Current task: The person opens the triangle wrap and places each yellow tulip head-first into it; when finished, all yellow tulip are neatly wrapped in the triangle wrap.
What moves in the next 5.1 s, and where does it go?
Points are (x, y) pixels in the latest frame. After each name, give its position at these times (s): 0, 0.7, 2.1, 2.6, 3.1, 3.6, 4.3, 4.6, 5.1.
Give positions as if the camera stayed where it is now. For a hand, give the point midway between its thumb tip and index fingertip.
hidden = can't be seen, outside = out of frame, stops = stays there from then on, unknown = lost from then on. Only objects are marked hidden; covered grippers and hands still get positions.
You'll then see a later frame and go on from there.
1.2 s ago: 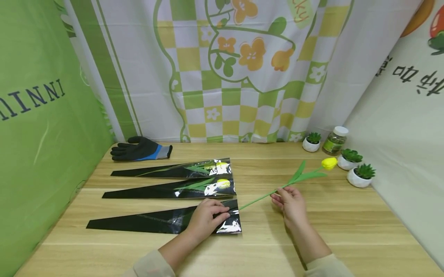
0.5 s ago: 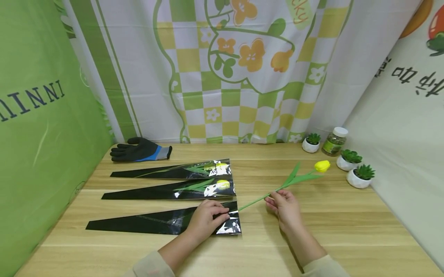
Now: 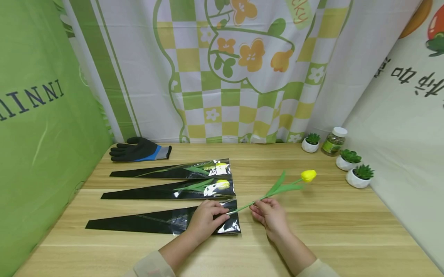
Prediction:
yellow tulip with green stem and leaves: (272, 194) (269, 196) (266, 200) (266, 202) (261, 210) (250, 214) (251, 216) (251, 215) (247, 217)
right hand: (260, 200) (257, 205) (269, 197) (269, 201) (261, 210) (250, 215) (278, 201) (286, 207) (282, 209)

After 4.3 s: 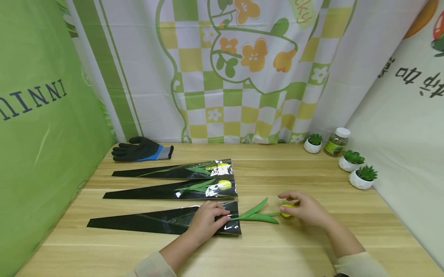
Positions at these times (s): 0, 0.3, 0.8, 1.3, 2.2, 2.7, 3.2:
yellow tulip with green stem and leaves: (253, 216) (253, 216) (249, 217) (240, 217) (236, 215) (233, 216) (230, 216)
right hand: (280, 202) (288, 208) (284, 210) (268, 211) (249, 213) (241, 214) (237, 214)

